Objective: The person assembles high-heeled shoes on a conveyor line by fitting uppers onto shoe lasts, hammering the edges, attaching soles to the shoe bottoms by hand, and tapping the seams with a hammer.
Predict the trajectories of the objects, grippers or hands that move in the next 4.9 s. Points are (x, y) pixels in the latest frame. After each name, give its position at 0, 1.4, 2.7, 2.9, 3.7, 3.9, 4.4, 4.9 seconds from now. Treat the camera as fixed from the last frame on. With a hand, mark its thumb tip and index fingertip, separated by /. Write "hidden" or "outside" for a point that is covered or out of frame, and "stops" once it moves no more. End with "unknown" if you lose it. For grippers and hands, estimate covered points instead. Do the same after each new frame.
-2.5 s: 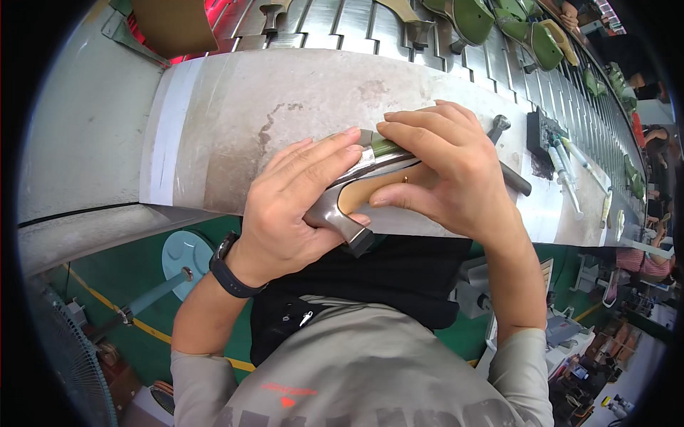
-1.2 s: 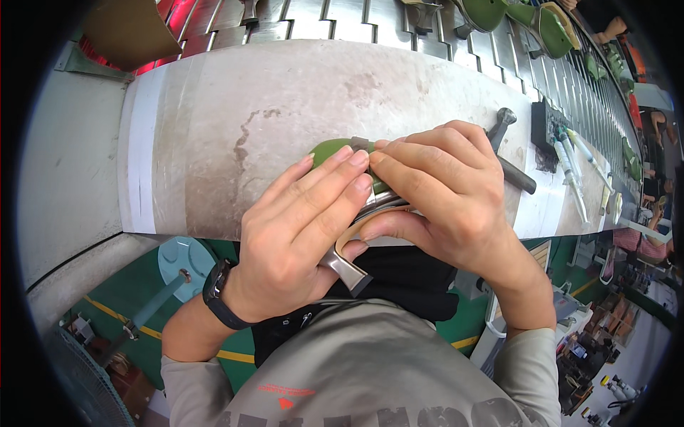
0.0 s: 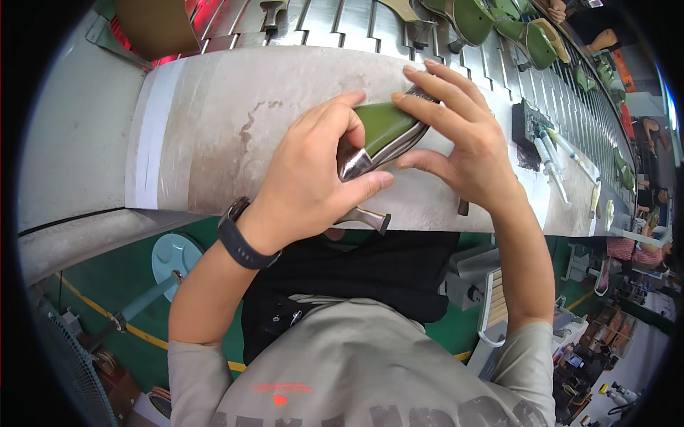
silver high-heeled shoe on green last: (374, 144) (400, 132) (393, 136) (392, 136) (371, 141) (369, 142) (361, 145) (374, 139)
black cobbler's hammer: (464, 205) (504, 141) (458, 188) (435, 225) (424, 231) (413, 247) (433, 241) (487, 134)
left hand: (375, 174)/(355, 135) (395, 156)/(421, 70) (388, 159)/(411, 65) (386, 161)/(408, 68) (351, 191)/(369, 91) (362, 200)/(367, 92) (361, 209)/(363, 85) (379, 148)/(385, 69)
right hand: (405, 158)/(402, 96) (484, 129)/(476, 107) (447, 174)/(449, 151) (397, 200)/(420, 168) (388, 210)/(403, 174) (370, 225)/(384, 192) (388, 220)/(407, 188) (444, 114)/(444, 97)

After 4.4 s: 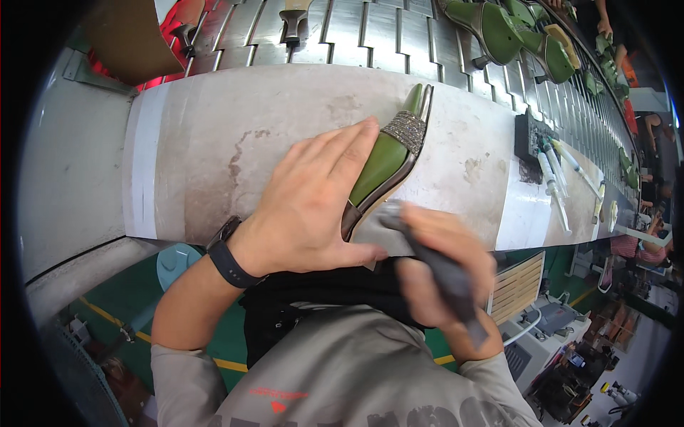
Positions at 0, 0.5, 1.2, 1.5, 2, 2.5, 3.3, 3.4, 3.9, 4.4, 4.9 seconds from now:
silver high-heeled shoe on green last: (372, 176) (383, 167) (374, 168) (371, 69) (380, 153) (339, 213) (286, 166) (281, 165) (276, 161) (277, 165) (295, 159)
black cobbler's hammer: (440, 269) (495, 167) (496, 122) (473, 139) (573, 347) (627, 312) (404, 248) (402, 246) (398, 284) (388, 315) (411, 182)
left hand: (372, 236)/(373, 117) (388, 175)/(393, 94) (383, 171)/(387, 91) (414, 128)/outside (470, 180)/(492, 58) (426, 235)/(485, 176) (345, 259)/(309, 198) (344, 257)/(311, 204) (325, 241)/(308, 202) (339, 257)/(300, 195) (344, 263)/(301, 201)
right hand: (399, 252)/(417, 225) (454, 150)/(454, 130) (446, 95)/(445, 84) (451, 113)/(446, 107) (510, 336)/(571, 292) (591, 355)/(590, 223) (388, 240)/(380, 217) (385, 246)/(380, 217) (352, 287)/(354, 254) (355, 311)/(358, 275) (376, 202)/(370, 177)

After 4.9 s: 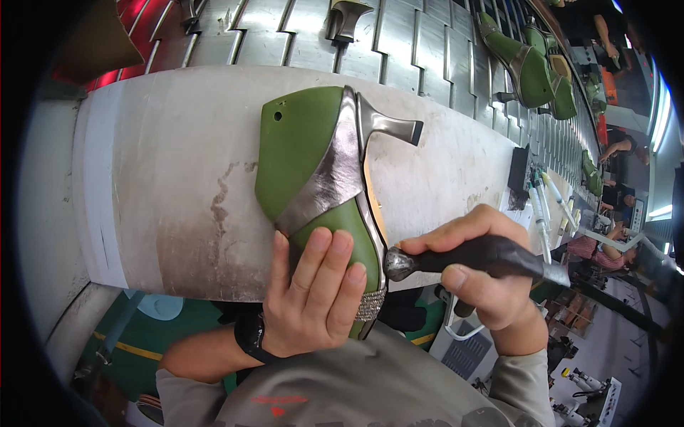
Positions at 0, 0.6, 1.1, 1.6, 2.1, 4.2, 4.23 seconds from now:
silver high-heeled shoe on green last: (326, 192) (313, 195) (322, 201) (314, 204) (303, 208) (443, 317) (441, 311)
black cobbler's hammer: (481, 258) (463, 143) (514, 207) (548, 221) (489, 273) (551, 320) (558, 323)
left hand: (376, 300)/(354, 257) (344, 282)/(349, 259) (318, 206)/(367, 169) (318, 203)/(353, 176) (338, 231)/(359, 214) (450, 326)/(535, 278) (447, 322)/(528, 267)
right hand: (445, 271)/(438, 243) (413, 152)/(399, 135) (527, 177)/(487, 159) (570, 207)/(520, 181) (463, 268)/(463, 237) (565, 319)/(564, 264) (569, 325)/(570, 271)

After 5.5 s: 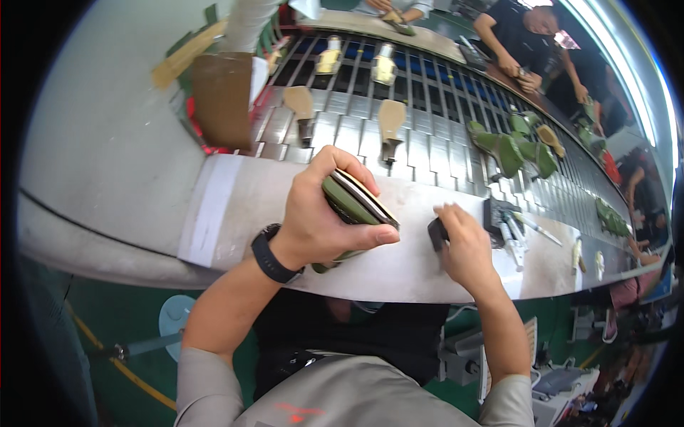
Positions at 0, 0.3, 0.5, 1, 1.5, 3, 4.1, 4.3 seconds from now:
silver high-heeled shoe on green last: (353, 208) (328, 267) (336, 312) (355, 332) (350, 357) (426, 325) (455, 146) (455, 146)
black cobbler's hammer: (438, 232) (433, 247) stops
tan sole with heel: (391, 123) (391, 123) (391, 123) (391, 123) (391, 123) (391, 123) (409, 165) (406, 166)
left hand: (394, 247)/(359, 175) (344, 283)/(322, 211) (285, 283)/(318, 248) (303, 269)/(337, 280) (316, 317)/(318, 314) (398, 287)/(384, 265) (407, 102)/(400, 82) (401, 77)/(375, 54)
right hand: (445, 235)/(439, 209) (376, 321)/(376, 285) (356, 360)/(349, 343) (359, 377)/(367, 349) (376, 390)/(370, 355) (412, 377)/(438, 335) (419, 163)/(410, 160) (412, 165)/(405, 160)

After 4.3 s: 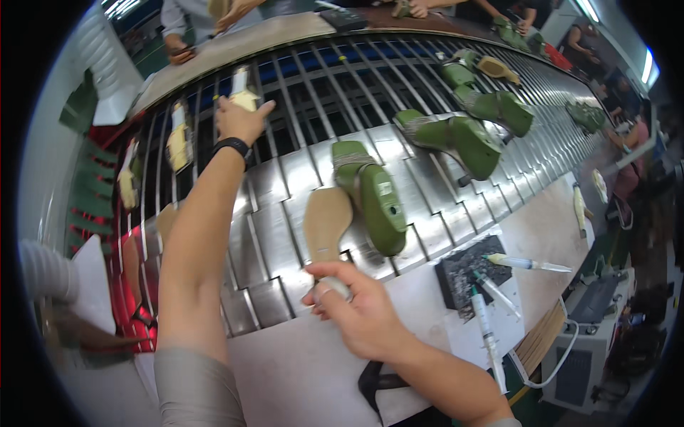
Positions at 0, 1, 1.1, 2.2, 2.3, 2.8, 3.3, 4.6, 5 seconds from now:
shoe upper on green last with glued bottom: (244, 94) (230, 382) (223, 395) outside outside outside outside outside outside
tan sole with heel: (327, 235) (304, 291) (302, 289) (324, 318) (324, 314) (382, 405) (365, 351) (368, 339) (379, 351)
left hand: (268, 104)/(222, 96) outside/(195, 406) outside/(192, 417) (138, 410)/(137, 386) (140, 409)/(140, 384) outside outside outside outside
right hand: (318, 287)/(309, 270) (314, 396)/(329, 375) (319, 393)/(334, 377) (341, 388)/(346, 379) (356, 392)/(359, 383) outside outside outside outside

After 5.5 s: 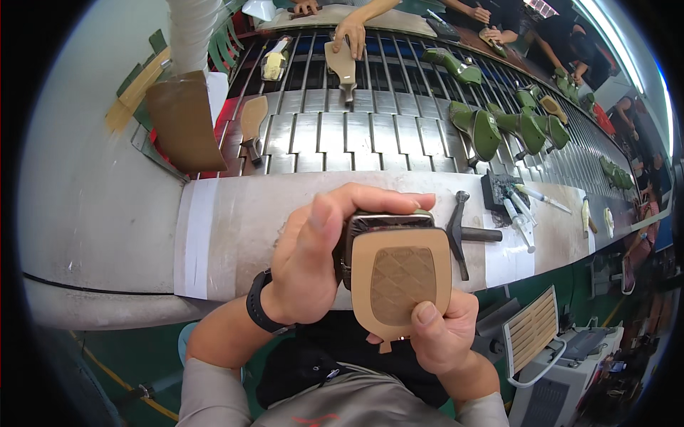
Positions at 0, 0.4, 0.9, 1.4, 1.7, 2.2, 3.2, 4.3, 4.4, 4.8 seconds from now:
shoe upper on green last with glued bottom: (369, 237) (371, 252) (363, 252) (361, 252) (385, 243) (373, 237) (319, 265) (341, 220) stops
tan sole with heel: (401, 283) (389, 293) (379, 294) (393, 286) (402, 285) (422, 240) (307, 308) (369, 204) stops
left hand: (337, 201)/(403, 200) (387, 330)/(395, 227) (378, 324)/(386, 232) (385, 293)/(406, 221) (356, 222)/(411, 202) (391, 192)/(419, 148) (317, 255)/(267, 234) (370, 114)/(387, 119) stops
right hand: (412, 304)/(387, 306) (404, 313)/(378, 321) (393, 315)/(376, 330) (409, 302)/(381, 309) (418, 294)/(387, 297) (443, 235)/(409, 236) (305, 333)/(315, 329) (375, 218)/(362, 238) (374, 214)/(363, 238) (372, 208)/(369, 241)

